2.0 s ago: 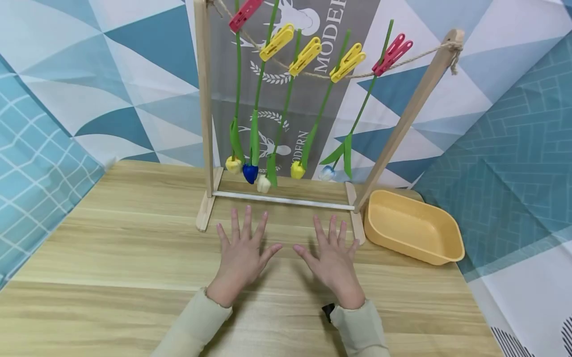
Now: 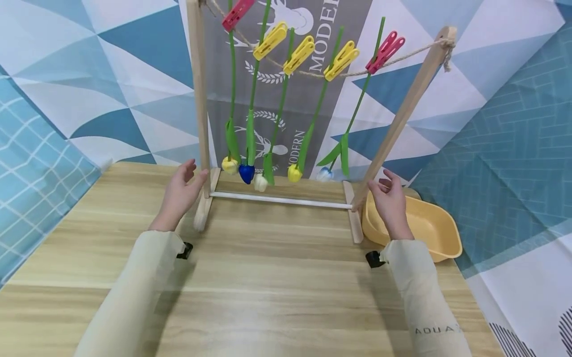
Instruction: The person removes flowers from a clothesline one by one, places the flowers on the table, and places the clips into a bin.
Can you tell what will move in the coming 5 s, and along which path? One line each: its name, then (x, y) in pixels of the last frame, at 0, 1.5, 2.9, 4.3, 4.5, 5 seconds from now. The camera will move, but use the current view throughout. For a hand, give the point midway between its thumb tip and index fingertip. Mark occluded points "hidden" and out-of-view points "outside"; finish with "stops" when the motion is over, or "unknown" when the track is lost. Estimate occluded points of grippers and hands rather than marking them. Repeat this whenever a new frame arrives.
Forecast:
left hand: (191, 163) (202, 171) (198, 176) (197, 180) (198, 179) (199, 175)

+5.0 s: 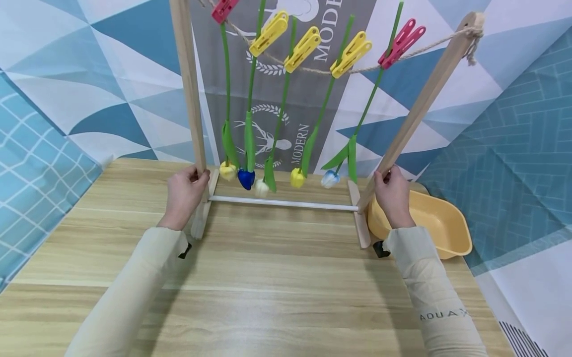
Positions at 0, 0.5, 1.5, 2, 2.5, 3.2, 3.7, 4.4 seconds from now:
left hand: (200, 172) (193, 176) (197, 165) (205, 148) (208, 137) (210, 124) (210, 113) (216, 99)
right hand: (376, 170) (383, 169) (350, 173) (321, 164) (299, 156) (289, 140) (275, 124) (252, 99)

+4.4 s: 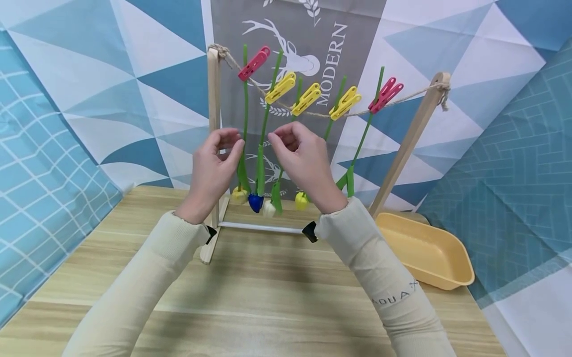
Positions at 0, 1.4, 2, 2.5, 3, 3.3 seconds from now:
left hand: (235, 136) (242, 108) (245, 108) stops
right hand: (266, 136) (255, 59) (253, 46) (249, 49) stops

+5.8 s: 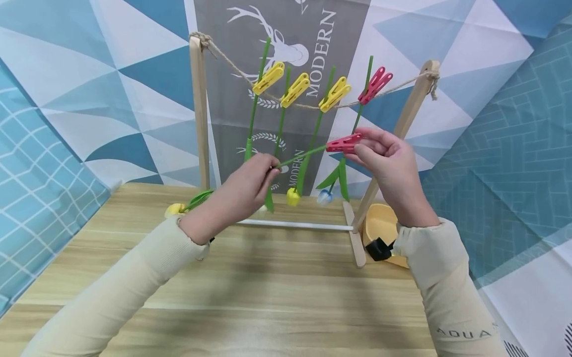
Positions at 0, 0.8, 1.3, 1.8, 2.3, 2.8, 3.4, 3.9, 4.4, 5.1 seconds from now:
red clothespin: (344, 145) (373, 184) (387, 207) (394, 221) (395, 228) (389, 231) (384, 232) (379, 234) (377, 239) (378, 239)
pale yellow tulip: (246, 178) (239, 213) (241, 228) (243, 240) (250, 246) (258, 246) (263, 246) (265, 247) stops
left hand: (273, 173) (274, 219) (273, 233) (273, 246) (280, 250) (286, 252) (288, 253) (290, 254) stops
right hand: (350, 136) (380, 180) (392, 204) (399, 220) (399, 226) (392, 230) (388, 230) (381, 231) (374, 236) (373, 240)

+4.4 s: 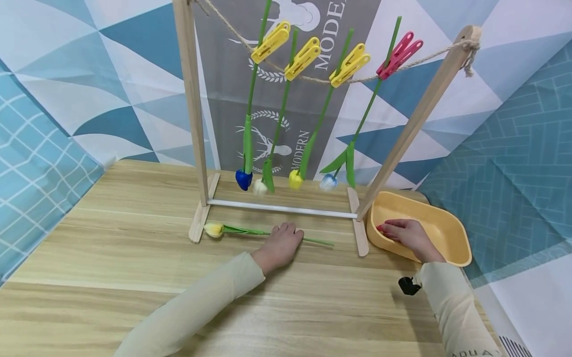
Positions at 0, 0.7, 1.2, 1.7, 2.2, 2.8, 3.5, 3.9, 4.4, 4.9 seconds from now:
left hand: (291, 242) (291, 243) (291, 242) (290, 242) (290, 243) (286, 241) (279, 244) (267, 240) (247, 233) (232, 220)
right hand: (379, 226) (378, 230) (381, 236) (382, 240) (383, 240) (384, 238) (376, 219) (365, 218) (342, 220) (317, 219)

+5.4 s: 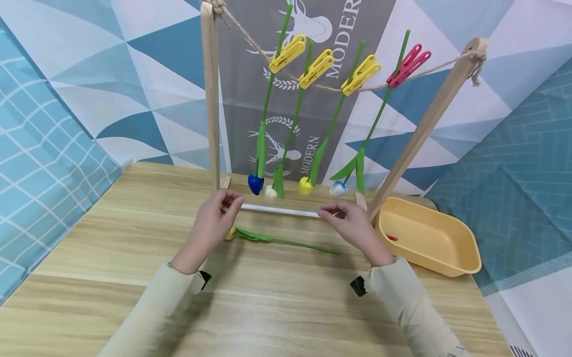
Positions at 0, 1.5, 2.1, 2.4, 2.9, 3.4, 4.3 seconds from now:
left hand: (235, 200) (248, 139) (249, 117) (247, 106) (252, 89) (264, 75) (271, 78)
right hand: (314, 213) (286, 140) (283, 88) (292, 65) (294, 46) (295, 40) (288, 36)

